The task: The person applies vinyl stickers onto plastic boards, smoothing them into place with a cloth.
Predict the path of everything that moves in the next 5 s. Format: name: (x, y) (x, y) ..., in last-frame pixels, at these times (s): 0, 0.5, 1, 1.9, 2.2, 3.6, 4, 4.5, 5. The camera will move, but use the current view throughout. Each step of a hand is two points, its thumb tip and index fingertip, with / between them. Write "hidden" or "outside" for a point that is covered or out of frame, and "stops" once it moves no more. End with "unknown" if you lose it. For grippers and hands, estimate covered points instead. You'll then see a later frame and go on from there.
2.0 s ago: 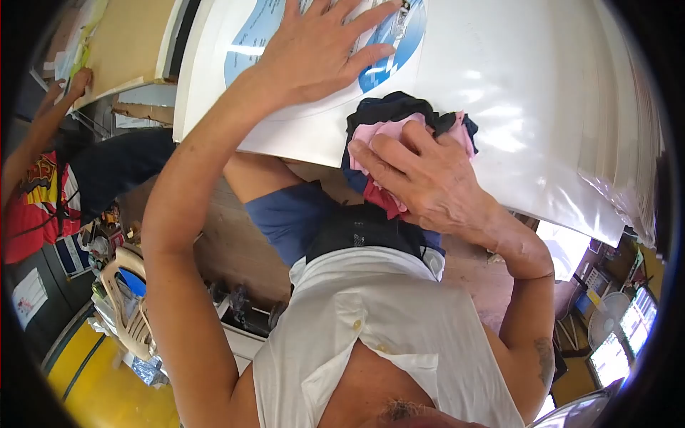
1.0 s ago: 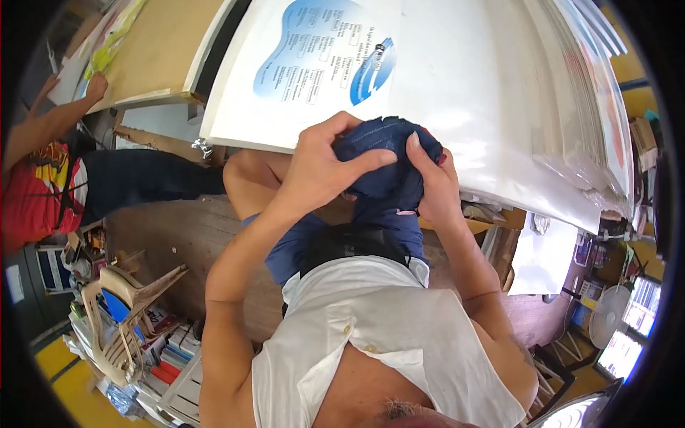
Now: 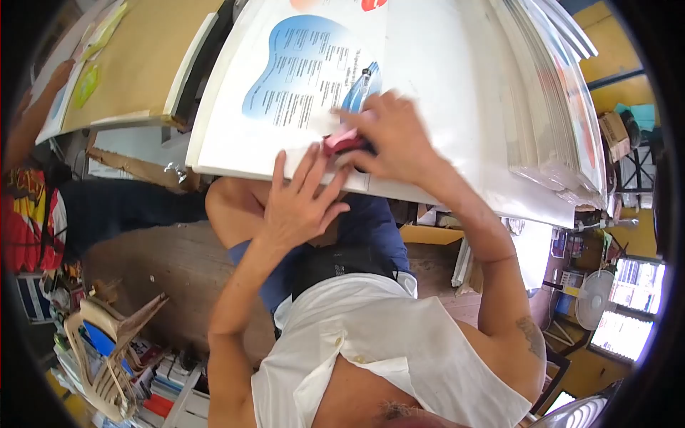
navy and pink cloth: (347, 140) (331, 83) outside (351, 94) (436, 60) outside (406, 4) (351, 121) (392, 145)
white board with blue and orange printed sticker: (310, 66) (310, 66) (310, 66) (306, 44) (331, 46) (385, 73) (387, 70) (390, 60) (388, 77)
left hand: (341, 206)/(343, 169) (341, 201)/(344, 180) (341, 217)/(344, 192) (312, 163)/(323, 123) (345, 168)/(363, 124) (379, 191)/(381, 177) (375, 182)/(379, 176) (370, 182)/(382, 172) (339, 113)/(365, 85)
right hand: (353, 140)/(348, 107) (331, 87)/(348, 84) outside (338, 80)/(344, 78) (437, 34)/(429, 41) outside outside (343, 121)/(360, 120) (384, 142)/(396, 138)

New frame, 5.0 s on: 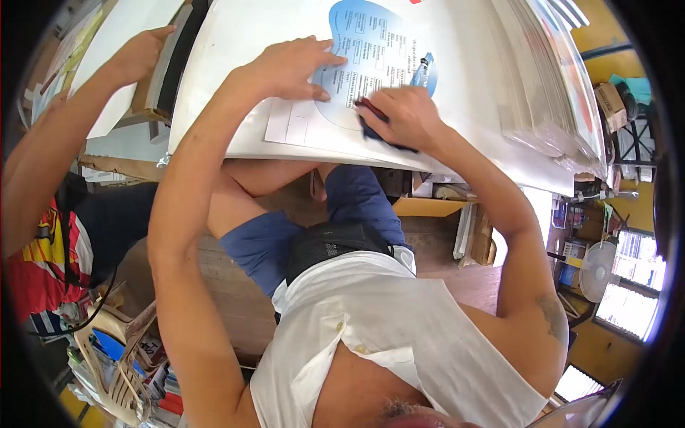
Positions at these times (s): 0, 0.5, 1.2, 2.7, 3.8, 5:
navy and pink cloth: (374, 120) (338, 102) (331, 125) outside (370, 56) (377, 35)
white board with blue and orange printed sticker: (369, 53) (362, 90) (366, 75) (368, 55) (370, 35) (306, 113)
left hand: (317, 93)/(341, 61) (305, 91)/(339, 62) (306, 92)/(335, 64) (313, 172)/(315, 159) (348, 170)/(361, 142) (290, 111)/(278, 66)
right hand: (365, 117)/(377, 112) (304, 145)/(317, 142) (309, 134)/(327, 131) outside (351, 30)/(359, 44) (381, 23)/(389, 30)

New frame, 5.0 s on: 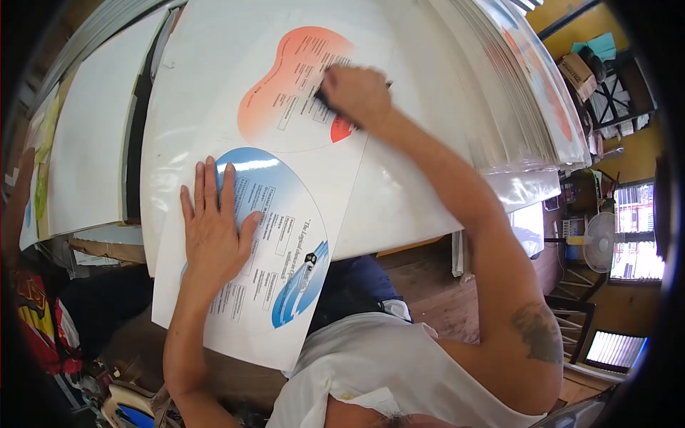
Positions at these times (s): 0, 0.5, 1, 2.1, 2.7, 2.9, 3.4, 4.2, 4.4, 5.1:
navy and pink cloth: (325, 96) (363, 43) (324, 99) (288, 93) (279, 97) (235, 188) (297, 24) (267, 52) (233, 156) (258, 52)
white board with blue and orange printed sticker: (273, 187) (265, 191) (264, 185) (262, 191) (246, 196) (254, 197) (251, 186) (250, 197) (242, 198) (263, 181)
left hand: (250, 214)/(226, 169) (250, 214)/(224, 169) (252, 220)/(222, 172) (252, 218)/(216, 173) (253, 217)/(212, 173) (253, 216)/(211, 173) (253, 217)/(212, 172) (252, 218)/(205, 186) (250, 218)/(210, 189) (249, 218)/(216, 188)
right hand: (326, 82)/(337, 86) (365, 39)/(374, 41) (324, 95)/(335, 95) (291, 79)/(300, 80) (277, 84)/(289, 85) (232, 175)/(243, 171) (297, 13)/(307, 16) (273, 55)/(278, 48) (221, 121)/(231, 113) (257, 44)/(266, 43)

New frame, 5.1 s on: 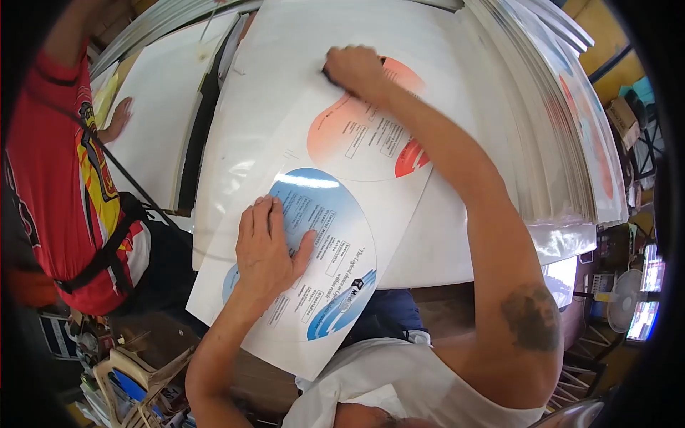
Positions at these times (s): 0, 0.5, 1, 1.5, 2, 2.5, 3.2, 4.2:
navy and pink cloth: (331, 75) (389, 51) (434, 74) (371, 45) (443, 95) (351, 299) (521, 189) (399, 226)
white board with blue and orange printed sticker: (326, 203) (336, 200) (330, 200) (341, 200) (327, 220) (336, 254) (361, 204) (389, 146)
left hand: (307, 236)/(280, 202) (322, 242)/(313, 193) (324, 244)/(312, 195) (321, 243)/(314, 192) (322, 241)/(310, 194) (277, 312)/(251, 282) (316, 313)/(329, 290) (375, 271)/(372, 251)
right hand: (331, 66)/(339, 67) (396, 40)/(398, 42) (428, 55)/(433, 58) (376, 36)/(378, 37) (446, 86)/(449, 87) (359, 309)/(359, 295) (529, 185)/(533, 181) (391, 257)/(408, 231)

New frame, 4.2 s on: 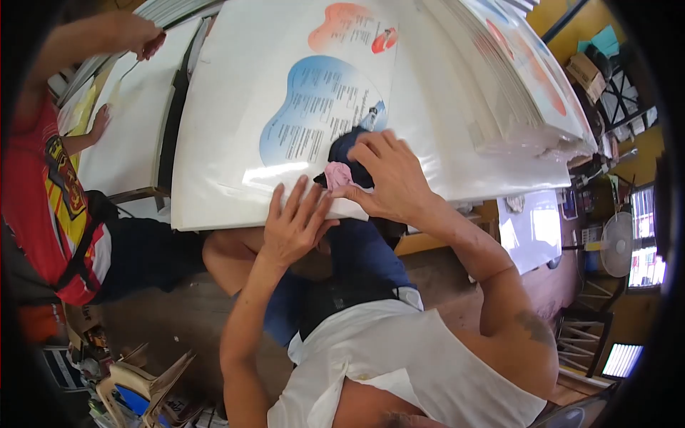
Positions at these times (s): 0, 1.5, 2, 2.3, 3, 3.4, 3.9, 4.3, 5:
navy and pink cloth: (345, 163) (335, 64) (281, 206) (317, 57) (328, 6) (231, 173) (207, 214) (297, 219) (283, 47)
white board with blue and orange printed sticker: (326, 94) (289, 120) (292, 110) (305, 104) (302, 106) (283, 115) (274, 141) (269, 141) (307, 105)
left hand: (334, 221)/(326, 197) (276, 239)/(266, 209) (266, 236)/(251, 208) (261, 234)/(255, 213) (256, 237)/(254, 213) (264, 235)/(251, 211) (234, 237)/(201, 215) (233, 237)/(205, 217) (230, 241)/(216, 227)
right hand: (343, 196)/(355, 166) (339, 68)/(344, 62) (283, 227)/(276, 216) (325, 61)/(317, 56) (327, 8)/(327, 5) (242, 165)/(228, 162) (225, 215)/(209, 217) (298, 228)/(282, 221) (296, 55)/(287, 54)

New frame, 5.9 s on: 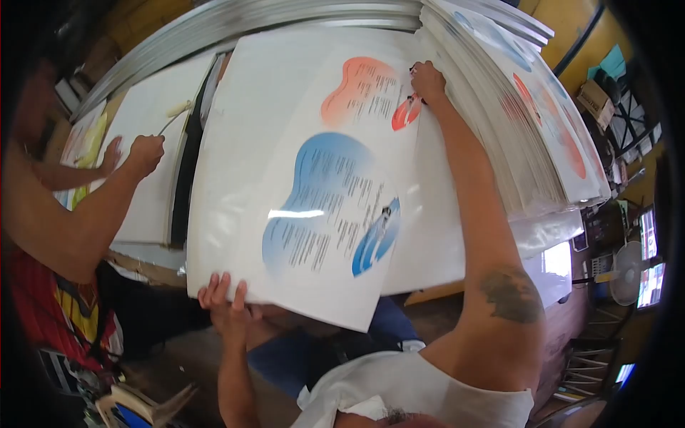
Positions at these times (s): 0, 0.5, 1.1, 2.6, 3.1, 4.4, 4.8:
navy and pink cloth: (415, 73) (332, 342) (460, 247) (368, 41) (395, 92) (294, 121) (312, 38)
white board with blue and orange printed sticker: (337, 171) (337, 210) (359, 202) (348, 155) (335, 169) (330, 156) (336, 156)
left hand: (249, 295)/(243, 284) (257, 297)/(243, 288) (336, 298)/(337, 281) (371, 304)/(369, 280) (368, 288)/(367, 277) (313, 297)/(310, 290) (322, 299)/(311, 288)
right hand: (414, 76)/(415, 71) (346, 336)/(342, 335) (463, 225)/(458, 223) (365, 41)/(372, 42) (370, 74)/(376, 74) (294, 120)/(304, 120) (308, 37)/(316, 34)

